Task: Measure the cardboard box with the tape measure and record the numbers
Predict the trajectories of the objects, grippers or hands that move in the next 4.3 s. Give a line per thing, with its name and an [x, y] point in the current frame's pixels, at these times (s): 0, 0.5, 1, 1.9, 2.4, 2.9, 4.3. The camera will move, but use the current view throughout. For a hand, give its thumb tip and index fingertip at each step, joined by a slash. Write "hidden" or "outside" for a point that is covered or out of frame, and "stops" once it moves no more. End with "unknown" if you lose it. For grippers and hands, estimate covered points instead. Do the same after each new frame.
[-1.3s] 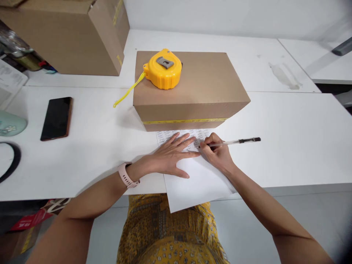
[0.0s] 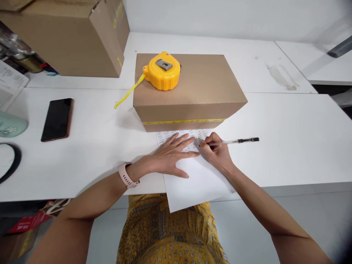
yellow tape measure: [163, 72] [163, 72] [163, 72] [163, 72] [163, 72] [164, 70] [98, 73]
black and clear pen: [229, 142] [230, 142] [232, 141] [245, 142] [236, 148] [228, 142] [228, 142]
left hand: [188, 179]/[198, 154] [188, 178]/[198, 154] [188, 179]/[198, 154] [188, 178]/[198, 155] [193, 161]/[197, 153] [177, 86]/[162, 49] [92, 49]/[109, 65]
right hand: [201, 143]/[209, 146] [201, 143]/[209, 146] [202, 143]/[210, 146] [211, 138]/[219, 143] [238, 135]/[231, 128] [243, 132]/[237, 126] [226, 70]/[227, 81]

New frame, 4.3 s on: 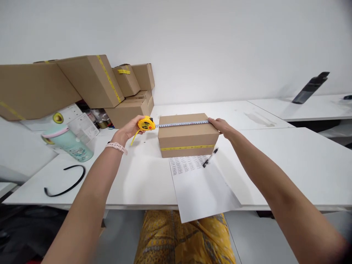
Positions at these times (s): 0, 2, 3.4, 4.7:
yellow tape measure: [146, 125] [210, 159] [185, 155] [207, 168]
cardboard box with yellow tape stripe: [188, 135] [188, 135] [187, 120] [186, 120]
left hand: [148, 117]/[151, 121] [218, 151]/[211, 154] [191, 153]/[186, 144] [220, 175]/[204, 164]

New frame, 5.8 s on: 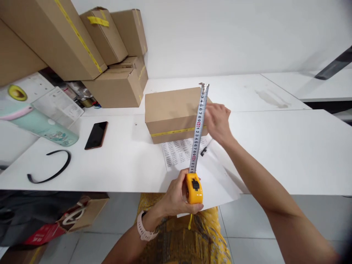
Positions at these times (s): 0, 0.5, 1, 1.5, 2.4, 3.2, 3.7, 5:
yellow tape measure: [194, 188] [195, 192] [194, 183] [167, 157] [162, 156] stops
black and clear pen: [207, 147] [207, 147] [207, 147] [210, 148] [226, 148] stops
left hand: [203, 209]/[195, 178] [202, 215]/[197, 177] [199, 203]/[191, 172] [172, 165]/[166, 148] [211, 189]/[207, 170] stops
right hand: [208, 108]/[199, 107] [235, 81]/[230, 82] [204, 161]/[200, 158] [221, 142]/[216, 147] [205, 149]/[207, 150] [203, 151]/[210, 156] stops

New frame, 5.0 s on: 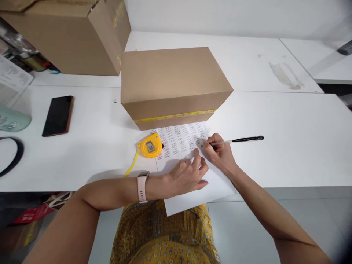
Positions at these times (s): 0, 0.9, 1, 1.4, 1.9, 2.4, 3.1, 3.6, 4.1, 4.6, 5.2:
yellow tape measure: [151, 146] [151, 146] [151, 146] [151, 146] [151, 146] [151, 146] [151, 146] [151, 146] [151, 146] [152, 145] [169, 197]
black and clear pen: [232, 141] [234, 140] [233, 141] [233, 141] [234, 140] [235, 141] [234, 140] [235, 140] [252, 149] [207, 135] [207, 135]
left hand: [206, 181]/[200, 160] [206, 181]/[201, 160] [206, 181]/[200, 160] [206, 181]/[201, 160] [206, 181]/[201, 160] [206, 181]/[200, 160] [206, 181]/[201, 160] [206, 181]/[201, 160] [205, 180]/[201, 160] [157, 154]/[152, 136] [170, 216]/[174, 183]
right hand: [203, 143]/[210, 147] [203, 142]/[210, 146] [204, 142]/[210, 146] [203, 142]/[211, 146] [204, 142]/[211, 146] [205, 141]/[212, 146] [206, 142]/[212, 146] [206, 142]/[212, 146] [230, 130]/[227, 130] [243, 135]/[239, 120] [204, 190]/[186, 185]

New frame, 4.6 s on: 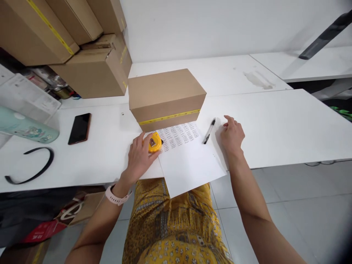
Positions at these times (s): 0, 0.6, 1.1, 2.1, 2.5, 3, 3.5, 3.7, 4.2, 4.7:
yellow tape measure: [154, 142] [169, 174] [83, 83] [112, 94] [111, 93] [171, 162] [179, 120] [183, 122] [138, 140] [113, 128]
cardboard box with yellow tape stripe: [166, 99] [166, 99] [166, 99] [166, 99] [166, 99] [166, 99] [166, 99] [166, 99] [166, 99] [154, 105]
left hand: [159, 149]/[154, 135] [169, 182]/[171, 163] [72, 71]/[89, 78] [103, 83]/[115, 89] [102, 84]/[115, 90] [174, 165]/[174, 147] [180, 106]/[179, 113] [185, 108]/[182, 114] [150, 141]/[140, 127] [123, 126]/[111, 117]
right hand: [228, 128]/[223, 116] [191, 159]/[181, 163] [231, 65]/[237, 70] [186, 81]/[188, 86] [186, 81]/[190, 87] [164, 70]/[168, 79] [154, 74]/[159, 78] [155, 76]/[159, 79] [197, 54]/[192, 70] [185, 90]/[186, 81]

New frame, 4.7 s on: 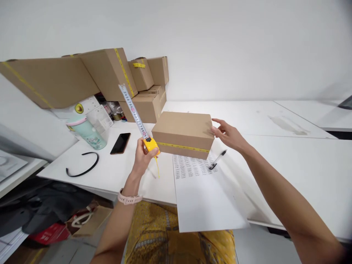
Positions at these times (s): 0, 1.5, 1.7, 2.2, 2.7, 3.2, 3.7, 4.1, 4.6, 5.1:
yellow tape measure: [151, 147] [200, 179] [200, 178] [198, 178] [193, 205] [193, 202] [190, 195] [174, 164] [175, 131] [172, 131]
black and clear pen: [218, 160] [218, 160] [218, 160] [218, 160] [218, 160] [218, 160] [218, 160] [218, 159] [253, 168] [242, 168]
cardboard box with yellow tape stripe: [183, 135] [187, 126] [187, 126] [187, 126] [184, 136] stops
left hand: [160, 147]/[151, 139] [211, 187]/[203, 171] [211, 187]/[202, 170] [208, 188]/[200, 170] [199, 224]/[197, 192] [198, 222]/[195, 191] [196, 211]/[190, 179] [181, 176]/[172, 148] [183, 139]/[181, 125] [214, 197]/[215, 183]
right hand: [210, 127]/[211, 120] [202, 108]/[191, 105] [202, 108]/[190, 106] [201, 108]/[191, 106] [194, 122]/[197, 117] [210, 125]/[201, 126] [197, 156]/[195, 159] [230, 159]/[221, 155] [238, 161]/[239, 165] [218, 166]/[221, 169]

